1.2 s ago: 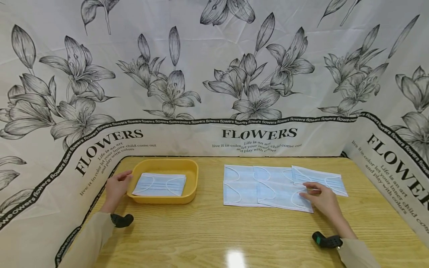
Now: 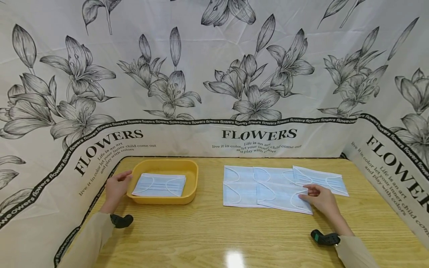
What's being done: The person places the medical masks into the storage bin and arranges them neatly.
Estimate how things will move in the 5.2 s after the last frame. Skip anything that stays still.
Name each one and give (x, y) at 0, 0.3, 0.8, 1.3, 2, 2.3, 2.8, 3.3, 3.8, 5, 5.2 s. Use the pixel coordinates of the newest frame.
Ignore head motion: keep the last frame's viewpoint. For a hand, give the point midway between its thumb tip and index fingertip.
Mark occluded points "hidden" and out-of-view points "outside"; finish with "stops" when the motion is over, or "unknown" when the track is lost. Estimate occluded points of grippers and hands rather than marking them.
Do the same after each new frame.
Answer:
light blue medical mask: (284, 195) (284, 196) (283, 196) (285, 195) (282, 193) (277, 190) (266, 190) (254, 189) (242, 186) (219, 180) (215, 180)
right hand: (307, 191) (309, 191) (311, 189) (314, 187) (311, 182) (305, 180) (295, 179) (282, 179) (271, 176) (249, 170) (244, 170)

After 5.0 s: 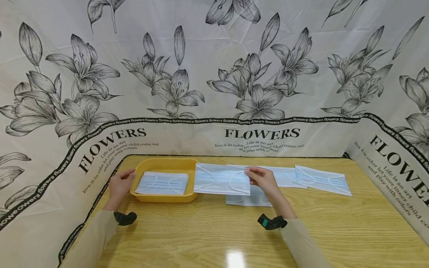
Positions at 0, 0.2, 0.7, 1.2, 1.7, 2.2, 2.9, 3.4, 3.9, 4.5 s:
light blue medical mask: (222, 179) (218, 179) (208, 181) (197, 181) (187, 181) (177, 179) (165, 179) (162, 179) (159, 180) (158, 181)
right hand: (252, 169) (247, 169) (237, 170) (227, 169) (216, 167) (207, 166) (195, 167) (190, 166) (186, 167) (186, 168)

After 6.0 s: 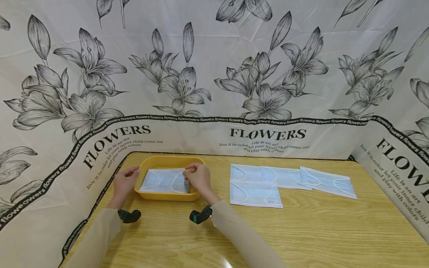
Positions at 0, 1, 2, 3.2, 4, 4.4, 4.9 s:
right hand: (191, 171) (189, 170) (205, 174) (231, 180) (257, 187) (270, 189) (280, 187)

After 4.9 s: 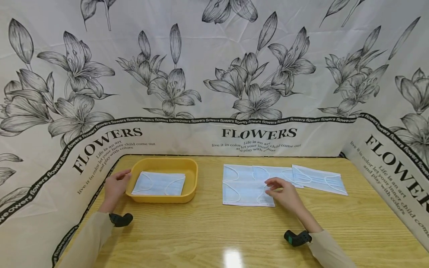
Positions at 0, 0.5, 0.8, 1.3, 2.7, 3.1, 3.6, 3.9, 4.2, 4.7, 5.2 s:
light blue medical mask: (248, 193) (248, 193) (248, 193) (248, 193) (247, 194) (245, 191) (243, 187) (242, 185) (240, 182) (233, 178) (221, 175)
right hand: (271, 186) (274, 184) (273, 183) (271, 183) (273, 180) (272, 178) (271, 176) (270, 174) (270, 172) (265, 167) (253, 164)

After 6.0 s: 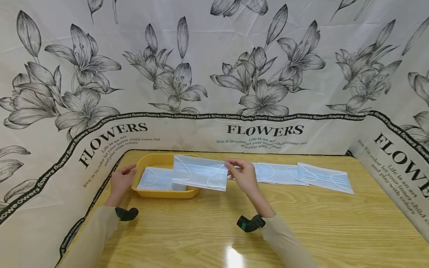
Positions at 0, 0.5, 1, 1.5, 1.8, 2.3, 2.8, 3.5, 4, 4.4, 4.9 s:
light blue medical mask: (200, 173) (189, 172) (182, 170) (173, 173) (168, 174) (163, 175) (162, 176) stops
right hand: (231, 161) (220, 160) (212, 158) (202, 160) (196, 161) (190, 163) (188, 163) (188, 165) (189, 168) (191, 166) (196, 167)

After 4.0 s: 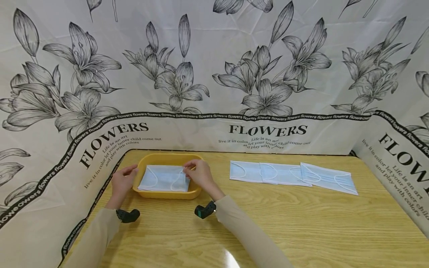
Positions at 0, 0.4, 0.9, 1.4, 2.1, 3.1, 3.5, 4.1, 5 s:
right hand: (190, 168) (193, 167) (198, 167) (208, 171) (228, 176) (263, 186) (280, 186) (299, 185) (337, 183)

